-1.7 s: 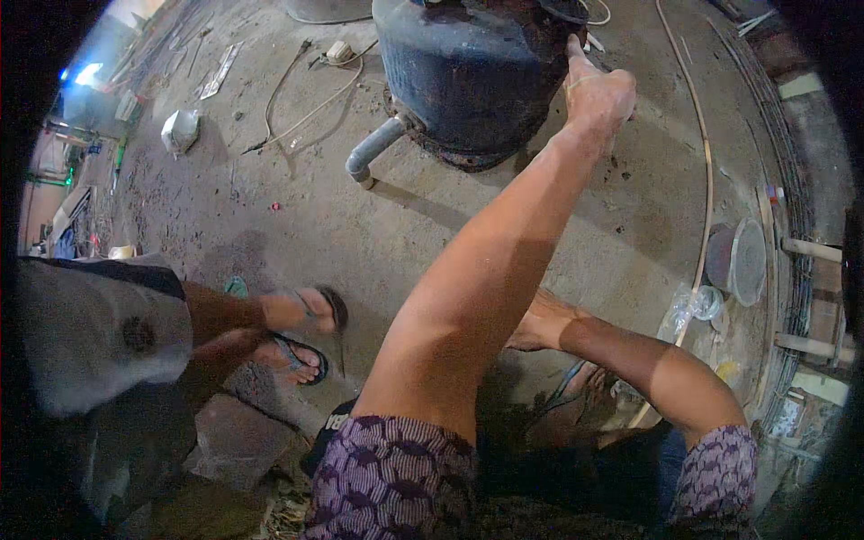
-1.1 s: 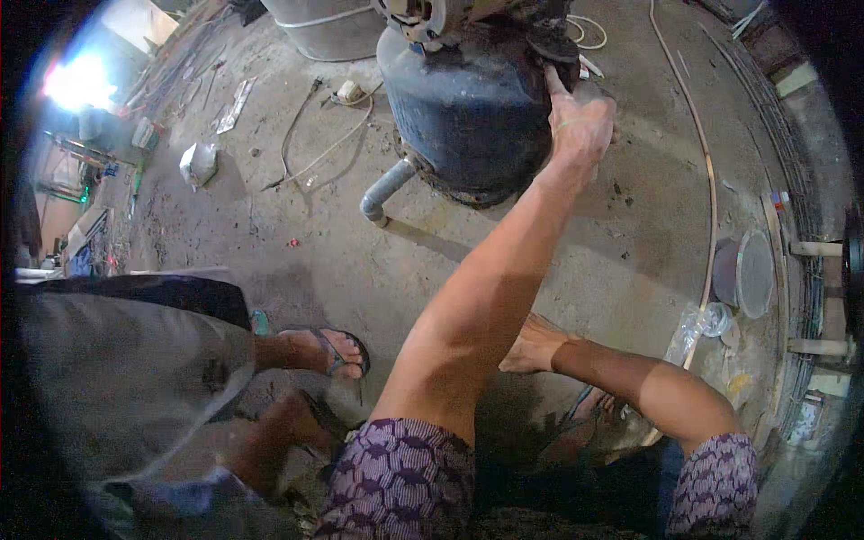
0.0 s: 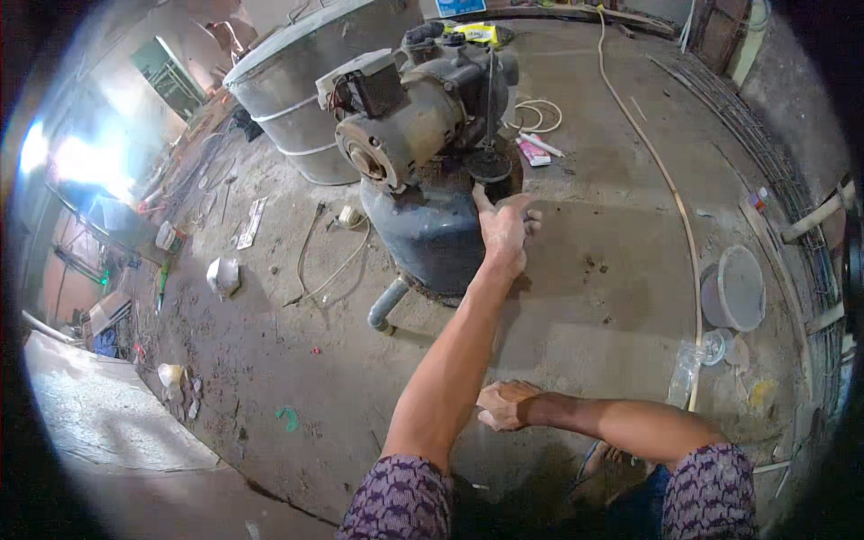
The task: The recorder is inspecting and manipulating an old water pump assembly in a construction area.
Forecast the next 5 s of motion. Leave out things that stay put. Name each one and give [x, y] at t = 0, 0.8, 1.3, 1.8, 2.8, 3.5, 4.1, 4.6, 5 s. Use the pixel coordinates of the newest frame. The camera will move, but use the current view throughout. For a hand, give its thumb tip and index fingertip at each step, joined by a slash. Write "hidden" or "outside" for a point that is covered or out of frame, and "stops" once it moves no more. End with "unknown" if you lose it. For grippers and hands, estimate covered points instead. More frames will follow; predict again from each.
left hand: [531, 196]/[484, 183] [526, 192]/[481, 185] [508, 186]/[494, 180] [497, 185]/[493, 183] [511, 191]/[494, 183] [495, 181]/[471, 176] [468, 176]/[470, 175] [461, 165]/[462, 164] [366, 131]/[356, 129]

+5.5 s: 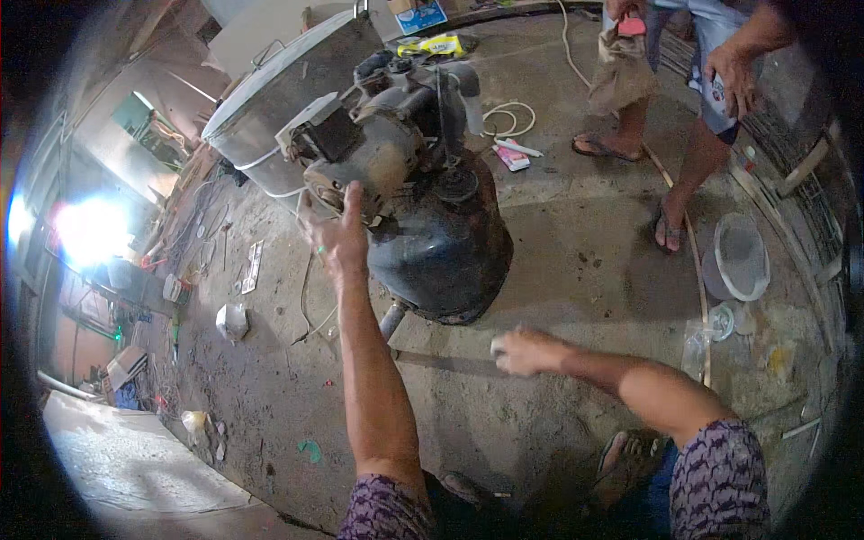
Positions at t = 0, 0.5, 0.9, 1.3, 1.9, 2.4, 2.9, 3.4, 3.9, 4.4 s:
left hand: [358, 187]/[308, 194] [347, 188]/[328, 192] [338, 194]/[319, 192] [329, 196]/[315, 192] [323, 197]/[309, 194] [326, 200]/[313, 198] [337, 196]/[320, 197] [349, 190]/[326, 194] [355, 189]/[328, 190] [357, 192]/[320, 198]
right hand: [507, 362]/[504, 355] [503, 241]/[495, 232] [472, 216]/[472, 190] [475, 211]/[468, 193] [483, 197]/[475, 181] [485, 190]/[469, 174] [485, 185]/[461, 168] [486, 210]/[478, 193] [479, 206]/[477, 184] [472, 206]/[477, 184]

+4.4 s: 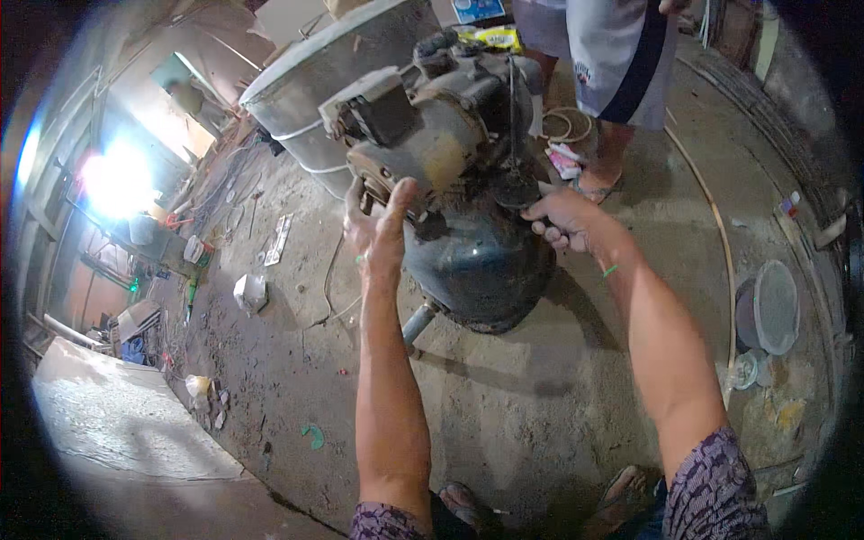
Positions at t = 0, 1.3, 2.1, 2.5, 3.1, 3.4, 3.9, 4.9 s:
left hand: [405, 182]/[361, 182] [415, 179]/[365, 183] [414, 178]/[367, 182] [408, 180]/[372, 185] [412, 182]/[377, 185] [409, 180]/[368, 186] [411, 179]/[368, 187] [413, 178]/[381, 185]
right hand: [528, 215]/[533, 190] [657, 277]/[661, 283] [665, 275]/[665, 271] [658, 285]/[665, 287] [654, 285]/[661, 287] [658, 279]/[659, 284] [661, 273]/[657, 276] [658, 286]/[667, 283]

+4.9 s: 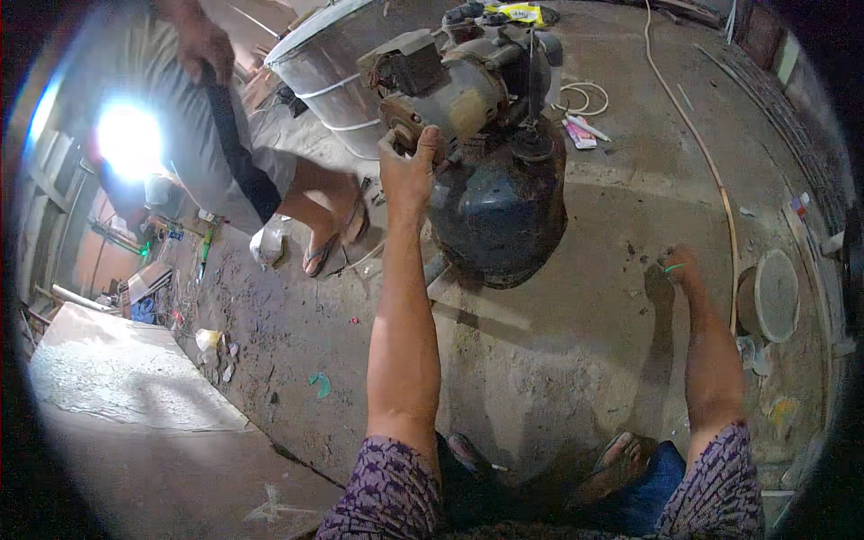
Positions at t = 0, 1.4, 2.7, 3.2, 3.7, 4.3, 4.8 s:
old water pump with blue tank: [486, 142] [486, 146] [491, 139] [487, 131] [487, 131] [489, 133] [490, 124]
left hand: [438, 127]/[407, 135] [429, 128]/[401, 131] [424, 131]/[397, 137] [410, 137]/[389, 140] [391, 142]/[382, 141] [405, 134]/[384, 138] [431, 119]/[398, 130]
right hand: [664, 260]/[674, 258] [659, 261]/[665, 265] [571, 87]/[569, 85] [505, 126]/[511, 112] [505, 132]/[512, 127] [502, 118]/[502, 120] [519, 107]/[520, 122]

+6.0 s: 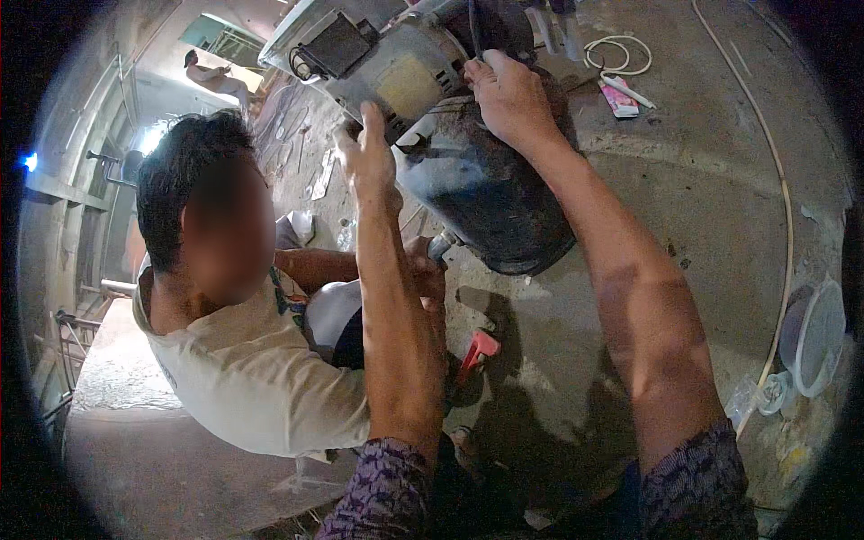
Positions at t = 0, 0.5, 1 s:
old water pump with blue tank: [452, 101] [460, 109] [487, 106]
left hand: [371, 104]/[347, 119] [365, 106]/[361, 117] [407, 114]/[375, 149]
right hand: [475, 62]/[484, 75] [524, 30]/[508, 51] [549, 31]/[555, 25]

